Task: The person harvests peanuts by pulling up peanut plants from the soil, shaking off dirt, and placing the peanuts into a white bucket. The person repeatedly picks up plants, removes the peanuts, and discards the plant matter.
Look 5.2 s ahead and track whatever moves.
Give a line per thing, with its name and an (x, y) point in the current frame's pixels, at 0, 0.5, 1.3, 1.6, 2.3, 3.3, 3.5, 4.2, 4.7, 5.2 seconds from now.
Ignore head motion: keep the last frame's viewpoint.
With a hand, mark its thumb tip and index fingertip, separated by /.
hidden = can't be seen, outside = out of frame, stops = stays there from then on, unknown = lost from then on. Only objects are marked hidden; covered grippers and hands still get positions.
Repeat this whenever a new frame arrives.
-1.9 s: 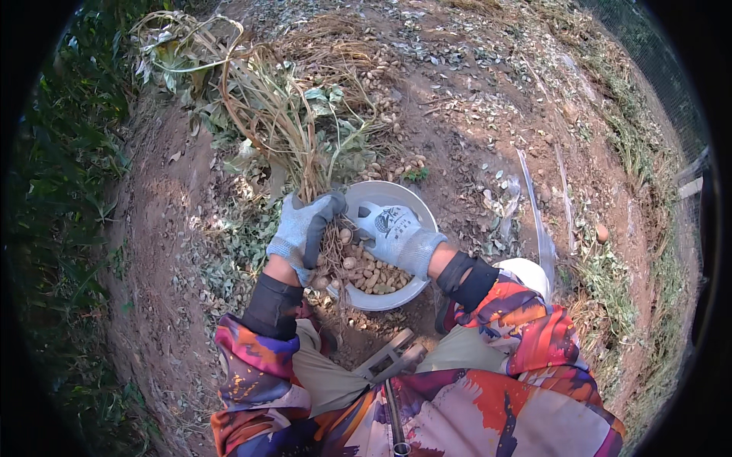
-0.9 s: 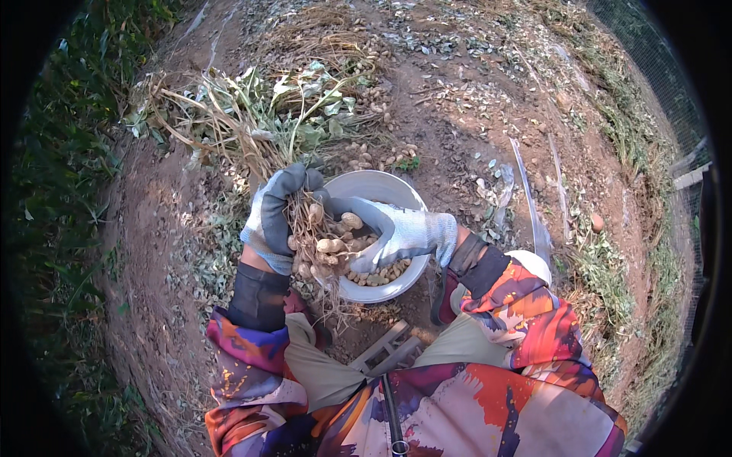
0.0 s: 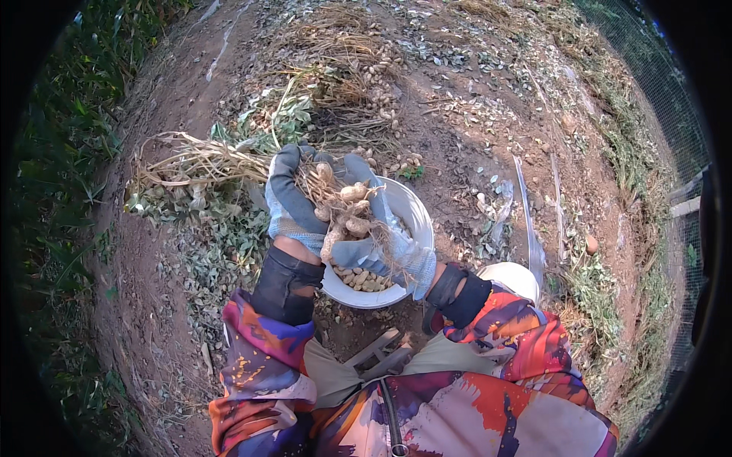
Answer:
peanut plant with dry yellowish stems: (242, 166) (250, 150) (251, 129) (248, 136) (300, 142) (217, 121) (193, 131) (263, 115) (263, 131) (266, 134)
left hand: (286, 149)/(299, 146) (313, 144)/(321, 144) (323, 165)/(298, 159) (316, 168)/(300, 166) (325, 179)/(333, 188) (270, 163)/(273, 160) (246, 156)/(258, 163) (315, 166)/(309, 164) (327, 178)/(335, 178) (326, 179)/(332, 183)
right hand: (368, 206)/(343, 176) (353, 228)/(341, 209) (363, 242)/(360, 214) (356, 240)/(357, 225) (355, 269)/(335, 242) (363, 244)/(358, 224) (354, 244)/(354, 218) (351, 261)/(367, 243) (354, 226)/(361, 221) (362, 236)/(354, 232)

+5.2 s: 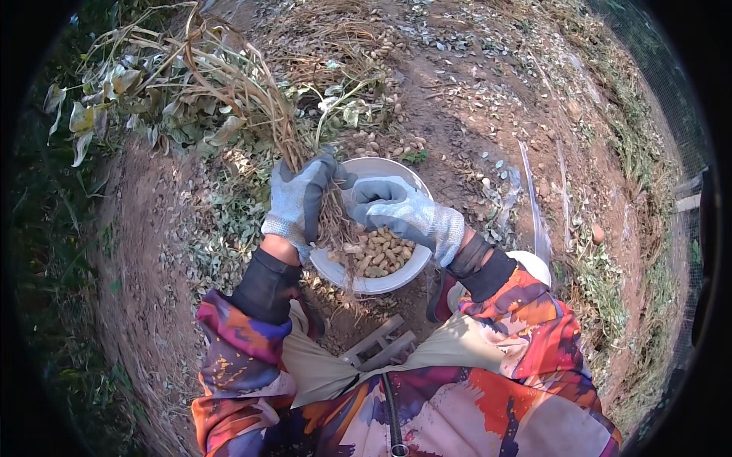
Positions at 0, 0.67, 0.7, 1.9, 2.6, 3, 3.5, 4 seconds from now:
peanut plant with dry yellowish stems: (263, 114) (262, 106) (262, 106) (275, 105) (341, 115) (318, 125) (287, 157) (335, 119)
left hand: (325, 159)/(331, 163) (324, 155)/(327, 160) (318, 153)/(321, 157) (337, 155)/(334, 150) (375, 207)/(357, 196) (378, 223)/(361, 210) (379, 255)/(365, 241) (376, 228)/(362, 221)
right hand: (362, 216)/(354, 213) (372, 234)/(382, 234) (370, 238)/(380, 237) (386, 218)/(387, 184) (381, 180)/(366, 179) (364, 182)/(355, 183) (371, 221)/(349, 209) (366, 165)/(374, 165)

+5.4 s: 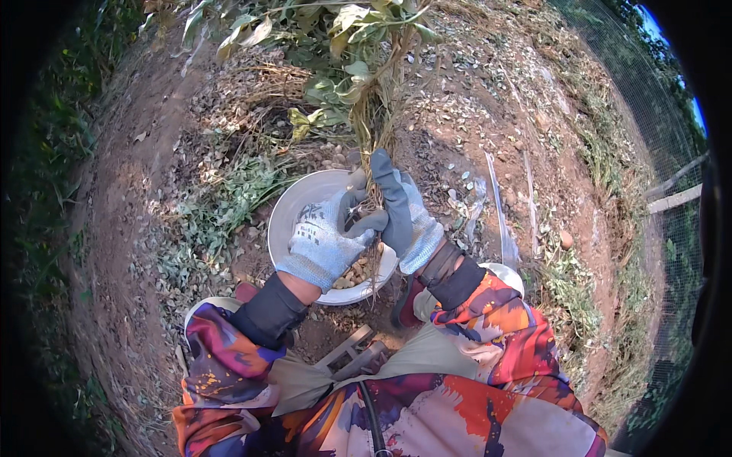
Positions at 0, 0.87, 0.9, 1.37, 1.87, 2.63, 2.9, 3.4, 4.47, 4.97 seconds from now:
peanut plant with dry yellowish stems: (372, 103) (381, 116) (378, 113) (539, 98) hidden hidden hidden hidden hidden hidden
white bucket of peanuts: (334, 238) (334, 238) (334, 238) (334, 238) (334, 238) (341, 233) (353, 234) (368, 233) (351, 238) (344, 237)
left hand: (372, 226)/(361, 194) (385, 228)/(385, 207) (381, 229)/(379, 210) (331, 262)/(318, 247) (107, 203)/(120, 197) (204, 298)/(199, 298) (180, 304)/(182, 308) (252, 228)/(244, 202) (238, 242)/(238, 239) (280, 203)/(280, 188)
right hand: (366, 188)/(364, 159) (421, 158)/(368, 179) (415, 160)/(365, 180) (539, 147)/(521, 139) (469, 173)/(477, 159) (402, 201)/(412, 177) (410, 200)/(422, 178) (422, 205)/(431, 178) (399, 209)/(409, 185) (399, 217)/(400, 196)

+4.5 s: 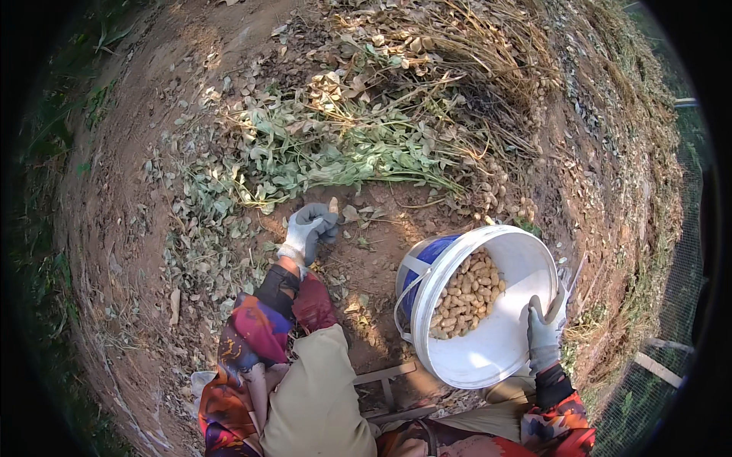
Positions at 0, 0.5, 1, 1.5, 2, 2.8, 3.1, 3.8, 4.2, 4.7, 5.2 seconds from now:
white bucket of peanuts: (480, 306) (473, 303) (471, 309) (469, 313) (469, 309) (470, 310) (468, 308) (459, 283) (510, 343) stops
green leafy peanut plant bunch: (372, 163) (372, 163) (405, 154) (319, 177) (278, 176) (325, 254) (325, 259) (225, 180) (356, 339) (628, 280) (613, 296)
left hand: (329, 219)/(329, 215) (475, 269)/(484, 245) (374, 170)/(393, 140) (331, 221)/(308, 159) (280, 203)/(261, 147) (317, 253)/(333, 223) (325, 262)/(343, 230) (237, 199)/(253, 127) (366, 320)/(430, 263) (612, 288)/(624, 224) (554, 327)/(555, 295)
right hand: (535, 302)/(554, 281) (529, 309)/(542, 288) (535, 310)/(547, 289) (533, 317)/(548, 297) (534, 312)/(546, 290) (535, 316)/(554, 289) (534, 313)/(550, 289) (527, 293)/(550, 267) (561, 395)/(588, 324) (587, 322)/(583, 280) (581, 333)/(592, 285)

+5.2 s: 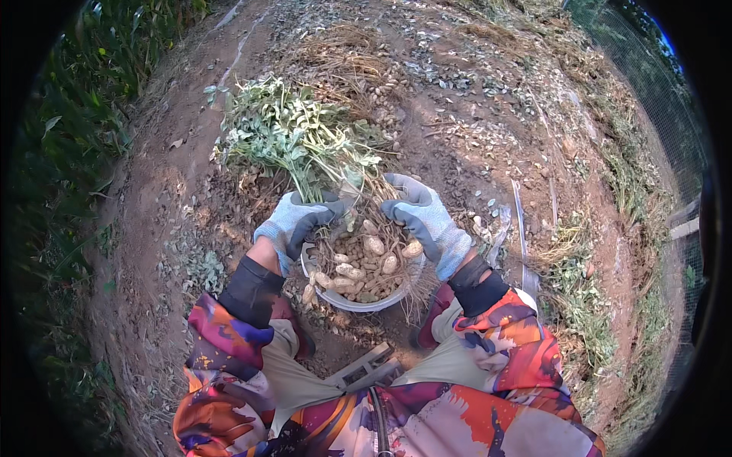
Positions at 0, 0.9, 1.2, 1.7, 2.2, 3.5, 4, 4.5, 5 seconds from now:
green leafy peanut plant bunch: (320, 166) (300, 169) (305, 167) (310, 170) (315, 168) (308, 169) (303, 167) (311, 172) (299, 162)
left hand: (331, 209)/(336, 198) (311, 187)/(323, 191) (334, 195)/(334, 202) (336, 187)/(344, 192) (333, 184)/(354, 189) (325, 200)/(340, 195) (322, 197)/(332, 199) (343, 213)/(350, 202) (303, 181)/(316, 170)
right hand: (392, 210)/(387, 179) (365, 210)/(346, 200) (340, 242)/(332, 225) (346, 259)/(333, 244) (340, 284)/(335, 266) (336, 252)/(342, 248) (330, 303)/(345, 284) (340, 266)/(343, 249) (352, 288)/(352, 237)

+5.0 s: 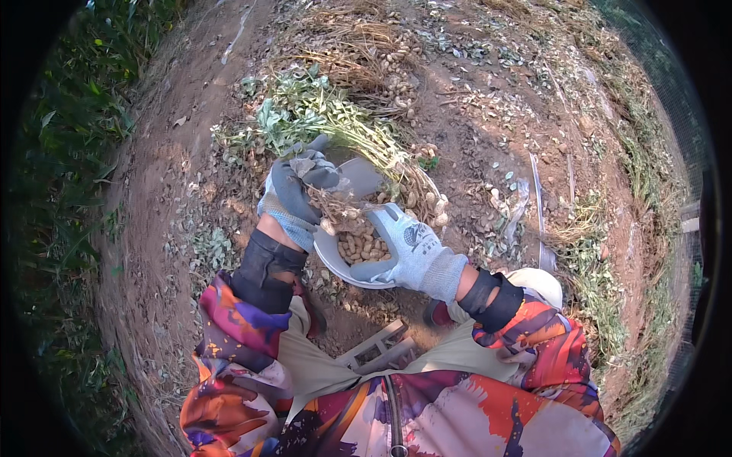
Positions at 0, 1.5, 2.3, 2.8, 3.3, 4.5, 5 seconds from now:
green leafy peanut plant bunch: (307, 128) (308, 138) (300, 145) (305, 148) (297, 155) (325, 166) (309, 164)
left hand: (312, 148)/(326, 136) (317, 169)/(340, 163) (314, 173)/(333, 174) (313, 184)/(342, 189) (306, 193)/(335, 195) (342, 226)/(358, 234) (326, 222)/(340, 232)
right hand: (367, 265)/(367, 209) (374, 284)/(382, 264) (348, 267)/(356, 248) (364, 272)/(371, 251) (337, 258)/(344, 259) (360, 295)/(374, 287) (384, 269)/(393, 246)

